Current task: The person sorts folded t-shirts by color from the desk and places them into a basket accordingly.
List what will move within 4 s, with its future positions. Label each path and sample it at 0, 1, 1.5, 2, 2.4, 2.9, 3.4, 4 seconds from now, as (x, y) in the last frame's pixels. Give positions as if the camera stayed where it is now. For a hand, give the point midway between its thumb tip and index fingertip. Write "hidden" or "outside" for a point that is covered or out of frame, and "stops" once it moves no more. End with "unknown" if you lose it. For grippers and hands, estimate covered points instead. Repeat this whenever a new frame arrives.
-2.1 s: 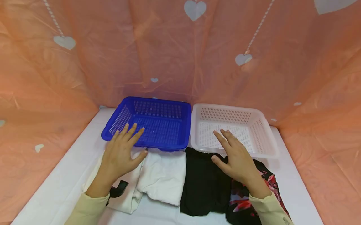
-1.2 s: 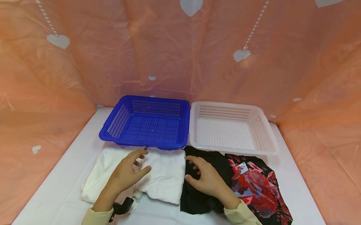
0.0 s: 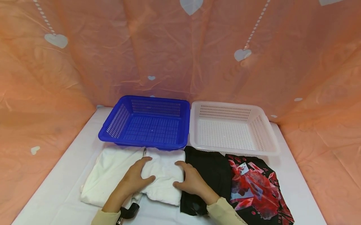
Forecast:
small folded white t-shirt: (164, 176) (164, 177) (165, 182) (160, 171) (158, 159) (156, 145) (152, 136) (147, 122)
left hand: (151, 167) (155, 170) (155, 174) (148, 164) (139, 149) (138, 137) (135, 129) (128, 114)
right hand: (173, 173) (169, 174) (171, 179) (170, 169) (170, 159) (167, 146) (162, 135) (163, 122)

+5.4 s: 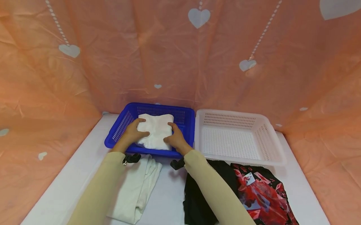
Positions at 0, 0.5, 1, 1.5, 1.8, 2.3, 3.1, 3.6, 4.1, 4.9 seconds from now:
left hand: (145, 127) (144, 132) (141, 133) (143, 123) (144, 121) (139, 136) (112, 169) (106, 172) (108, 173) (111, 176)
right hand: (164, 132) (165, 138) (166, 138) (165, 129) (162, 124) (155, 142) (150, 173) (148, 178) (143, 178) (134, 178)

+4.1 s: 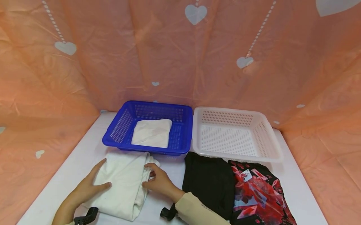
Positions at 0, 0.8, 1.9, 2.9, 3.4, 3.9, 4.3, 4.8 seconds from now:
large folded off-white t-shirt: (121, 185) (121, 185) (119, 189) (128, 167) (136, 146) (144, 132) (147, 124) (150, 119)
left hand: (106, 172) (109, 174) (104, 175) (107, 163) (114, 144) (122, 126) (126, 116) (131, 110)
right hand: (141, 177) (132, 176) (127, 185) (139, 166) (150, 146) (158, 128) (160, 118) (162, 112)

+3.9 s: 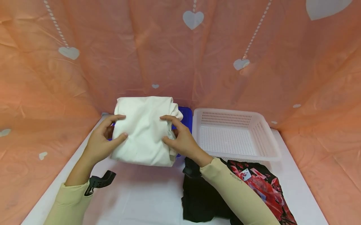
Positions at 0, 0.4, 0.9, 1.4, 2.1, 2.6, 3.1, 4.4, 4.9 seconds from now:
large folded off-white t-shirt: (146, 131) (148, 124) (151, 120) (153, 122) (151, 128) (150, 129) stops
left hand: (124, 127) (128, 118) (132, 112) (136, 114) (136, 119) (136, 121) (136, 126) (134, 120) (150, 131)
right hand: (159, 129) (161, 119) (163, 113) (164, 116) (163, 121) (162, 124) (162, 128) (163, 129) (170, 137)

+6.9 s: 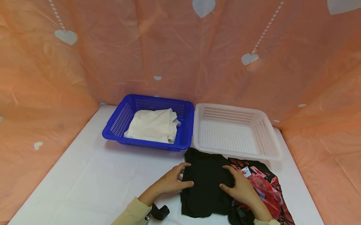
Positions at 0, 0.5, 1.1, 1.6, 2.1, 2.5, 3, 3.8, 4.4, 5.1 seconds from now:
folded black t-shirt: (208, 184) (207, 184) (205, 187) (204, 190) (207, 183) (213, 175) (218, 164) (231, 139) (233, 126) (233, 127)
left hand: (190, 174) (195, 175) (198, 179) (197, 182) (195, 179) (199, 175) (205, 164) (216, 137) (221, 121) (221, 121)
right hand: (218, 176) (215, 178) (212, 179) (214, 185) (221, 181) (229, 173) (234, 166) (246, 140) (248, 123) (246, 123)

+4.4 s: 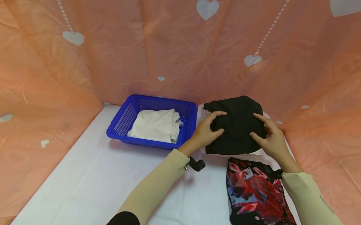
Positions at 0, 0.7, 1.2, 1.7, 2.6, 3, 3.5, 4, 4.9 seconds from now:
folded black t-shirt: (235, 126) (235, 128) (233, 133) (230, 135) stops
left hand: (223, 121) (224, 121) (221, 125) (221, 129) (218, 134) (218, 130) (221, 130) (237, 153) (235, 183)
right hand: (250, 124) (248, 124) (244, 128) (240, 132) (238, 137) (242, 134) (249, 138) (261, 162) (267, 185)

